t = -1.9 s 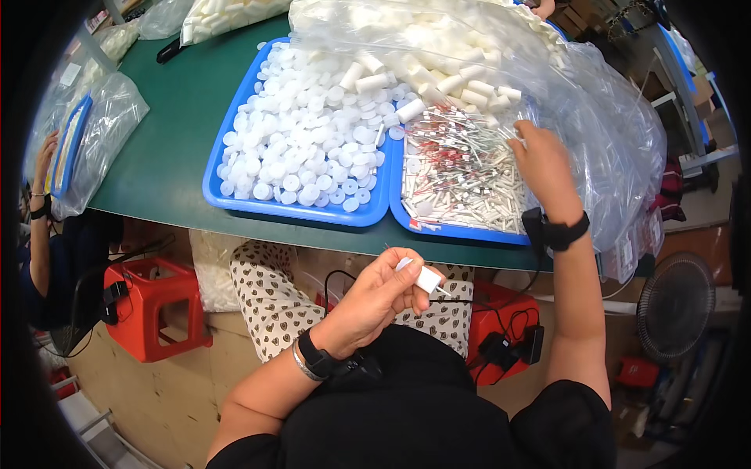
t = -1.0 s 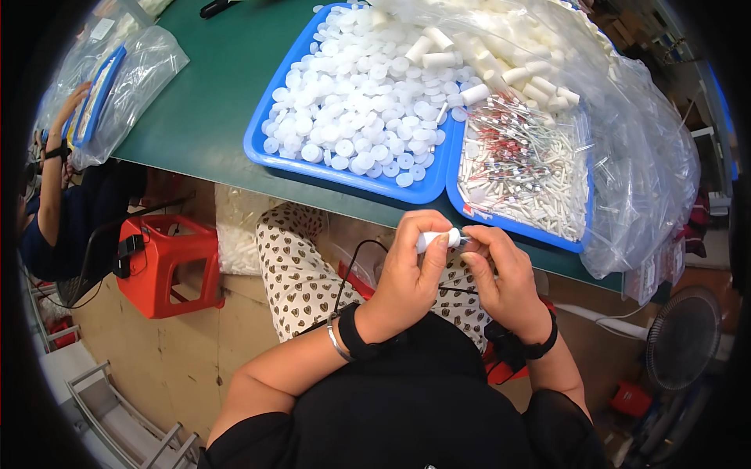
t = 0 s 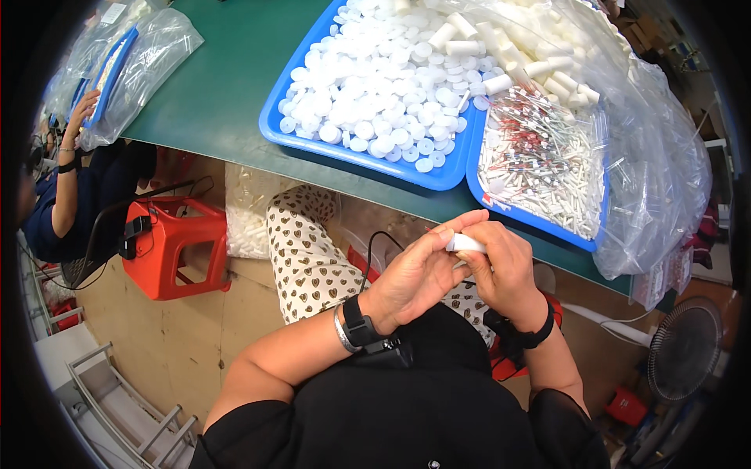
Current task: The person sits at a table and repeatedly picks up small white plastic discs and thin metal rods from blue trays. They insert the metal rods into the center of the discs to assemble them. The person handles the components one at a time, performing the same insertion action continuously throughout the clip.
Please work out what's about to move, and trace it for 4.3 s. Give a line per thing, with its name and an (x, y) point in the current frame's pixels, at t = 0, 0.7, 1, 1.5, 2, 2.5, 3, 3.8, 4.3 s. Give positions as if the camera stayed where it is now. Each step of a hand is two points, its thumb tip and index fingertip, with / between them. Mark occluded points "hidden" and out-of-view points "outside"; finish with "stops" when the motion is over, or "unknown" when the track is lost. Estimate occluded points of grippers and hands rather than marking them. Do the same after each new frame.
white plastic tube with disc and rod: (466, 244) (453, 249) (450, 241) (439, 259) (428, 255) (412, 249) hidden hidden hidden
left hand: (451, 229)/(481, 213) (436, 224)/(470, 220) (426, 217)/(464, 214) (413, 222)/(454, 218) (421, 237)/(455, 239) (389, 242)/(413, 250) (373, 237)/(389, 239) (448, 146)/(461, 126) (436, 135)/(440, 124)
right hand: (460, 250)/(467, 235) (449, 255)/(456, 234) (442, 247)/(451, 231) (455, 241)/(426, 267) (432, 259)/(429, 256) (409, 254)/(413, 240) (416, 280)/(440, 278) (519, 178)/(522, 166) (535, 157)/(541, 145)

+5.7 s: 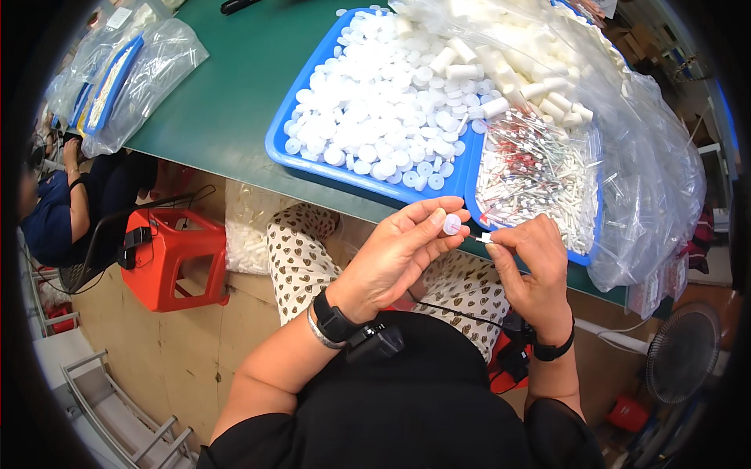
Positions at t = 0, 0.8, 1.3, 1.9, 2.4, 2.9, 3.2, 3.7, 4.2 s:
small white plastic disc: (452, 224) (453, 230) (451, 233) (452, 232) (452, 235) (447, 231) (438, 226) (448, 241) (465, 255)
thin metal rod with white base: (483, 238) (483, 243) (481, 245) (480, 248) (483, 249) (475, 249) (479, 255) (479, 255) (473, 258)
left hand: (441, 212)/(458, 202) (445, 233)/(455, 217) (442, 228)/(455, 218) (443, 227)/(456, 219) (444, 227)/(460, 226) (435, 218)/(457, 227) (424, 214)/(448, 225) (429, 224)/(457, 241) (455, 253)/(471, 252)
right hand: (494, 246)/(499, 242) (494, 250)/(501, 250) (494, 256)/(497, 250) (491, 257)/(495, 253) (495, 258)/(499, 255) (488, 257)/(491, 251) (486, 265)/(492, 263) (486, 265)/(492, 264) (476, 269)/(480, 266)

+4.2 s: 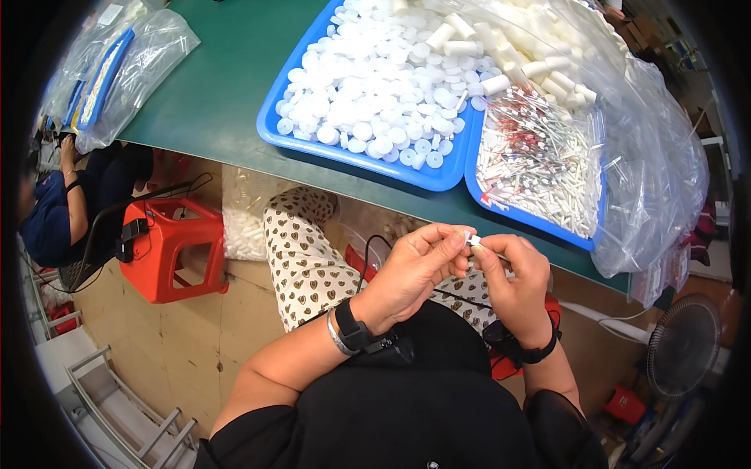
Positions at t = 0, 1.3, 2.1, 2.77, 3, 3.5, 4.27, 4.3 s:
white plastic tube: (495, 84) (495, 84) (495, 84) (495, 84) (493, 85) (492, 145) (481, 231) (483, 236)
small white plastic disc: (466, 237) (459, 209) (451, 191) (455, 189) (445, 189) (436, 179) (469, 216) (471, 221)
thin metal rod with white base: (474, 240) (479, 219) (474, 199) (472, 198) (469, 202) (460, 197) hidden hidden
left hand: (455, 235)/(472, 234) (450, 204)/(465, 195) (442, 184)/(456, 175) (448, 191)/(462, 173) (434, 184)/(456, 176) (421, 175)/(444, 162) (464, 219)/(476, 205) (467, 224)/(480, 210)
right hand: (477, 251)/(482, 249) (531, 213)/(534, 196) (516, 218)/(518, 210) (500, 186)/(492, 183) (507, 99)/(498, 87) (490, 163)/(499, 139) (490, 229)/(490, 226) (489, 233)/(490, 230)

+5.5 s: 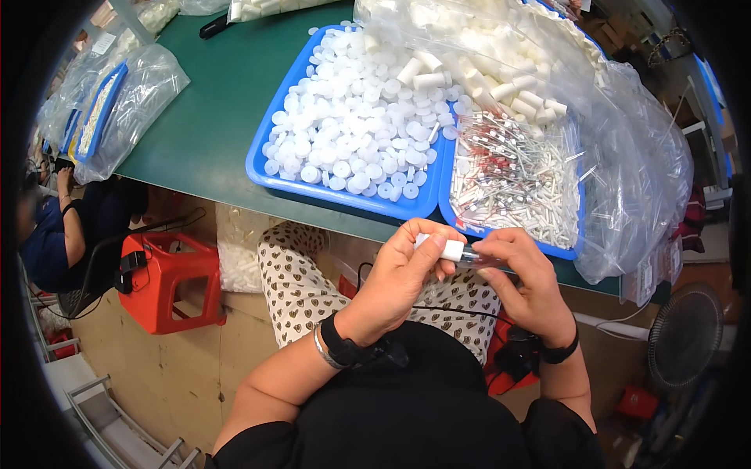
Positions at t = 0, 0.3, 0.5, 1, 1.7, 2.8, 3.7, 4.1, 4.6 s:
white plastic tube: (446, 249) (434, 248) (437, 262) (432, 270) (428, 276) (431, 270) (405, 286) (396, 288) hidden
small white plastic disc: (420, 243) (411, 249) (421, 260) (422, 272) hidden (420, 265) (397, 275) hidden hidden
small clear cap: (472, 254) (461, 250) hidden hidden hidden hidden (422, 305) hidden hidden
left hand: (438, 232)/(448, 238) (437, 247)/(441, 238) (448, 265)/(455, 240) (452, 280)/(461, 239) (422, 255)/(454, 239) (411, 244)/(447, 238) (379, 259)/(413, 257) (388, 271)/(413, 273) (386, 266)/(395, 263)
right hand: (486, 272)/(482, 248) (462, 270)/(468, 246) (457, 274)/(457, 255) (441, 275)/(436, 261) (432, 282)/(429, 270) (431, 281)/(433, 260) (415, 273)/(395, 293) (394, 296)/(403, 287) (427, 283)/(430, 273)

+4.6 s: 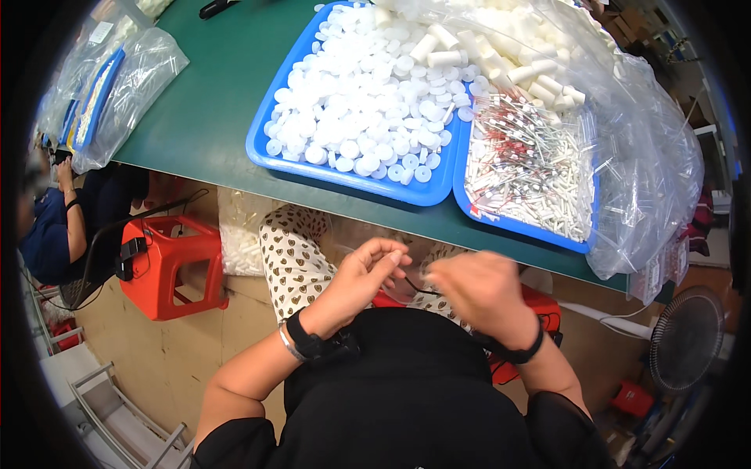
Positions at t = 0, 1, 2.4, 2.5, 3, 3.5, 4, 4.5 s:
small white plastic disc: hidden hidden (478, 199) (476, 202) (481, 211) (479, 224) (481, 230) (467, 227)
thin metal rod with white base: hidden (536, 203) (509, 222) (509, 222) (504, 229) (487, 230) (486, 237) (482, 244)
left hand: (395, 252)/(404, 248) (487, 193)/(486, 189) (469, 189)/(478, 185) (470, 194)/(479, 187) (473, 206)/(484, 198) (469, 225)/(486, 220) (472, 230)/(485, 221) (457, 220)/(472, 211)
right hand: (439, 271)/(442, 261) (527, 210)/(537, 200) (521, 228)/(525, 230) (522, 229)/(526, 231) (515, 239)/(520, 236) (492, 239)/(496, 240) (493, 246)/(499, 243) (554, 200)/(558, 196)

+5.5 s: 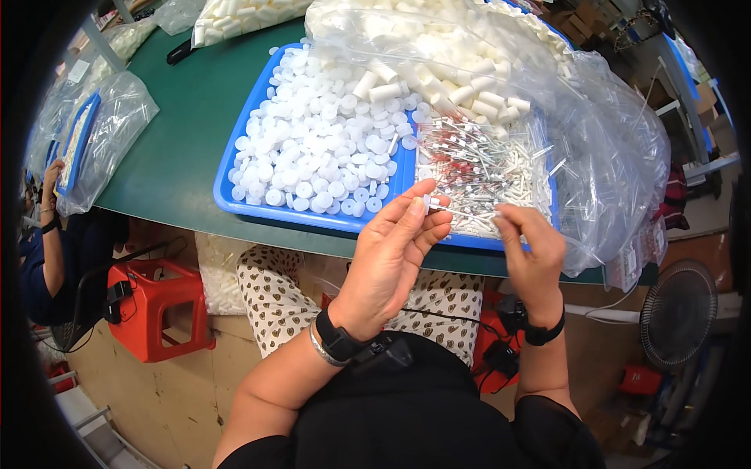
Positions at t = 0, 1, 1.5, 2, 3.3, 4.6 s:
white plastic tube: (508, 115) (508, 115) (508, 115) (525, 132) (432, 267) (406, 262)
small white plastic disc: (426, 203) (437, 218) (426, 223) (414, 225) (421, 257) (388, 263)
thin metal rod with white base: (446, 209) (452, 226) (445, 237) (434, 242) hidden hidden
left hand: (415, 202)/(429, 183) (433, 224)/(443, 200) (413, 222)/(429, 209) (400, 218)/(422, 211) (426, 263)/(433, 239) (413, 261)/(418, 247)
right hand: (504, 217)/(508, 209) (460, 232)/(460, 225) (510, 133)/(507, 132) (522, 140)/(522, 130) (446, 265)/(443, 257) (438, 276)/(439, 254)

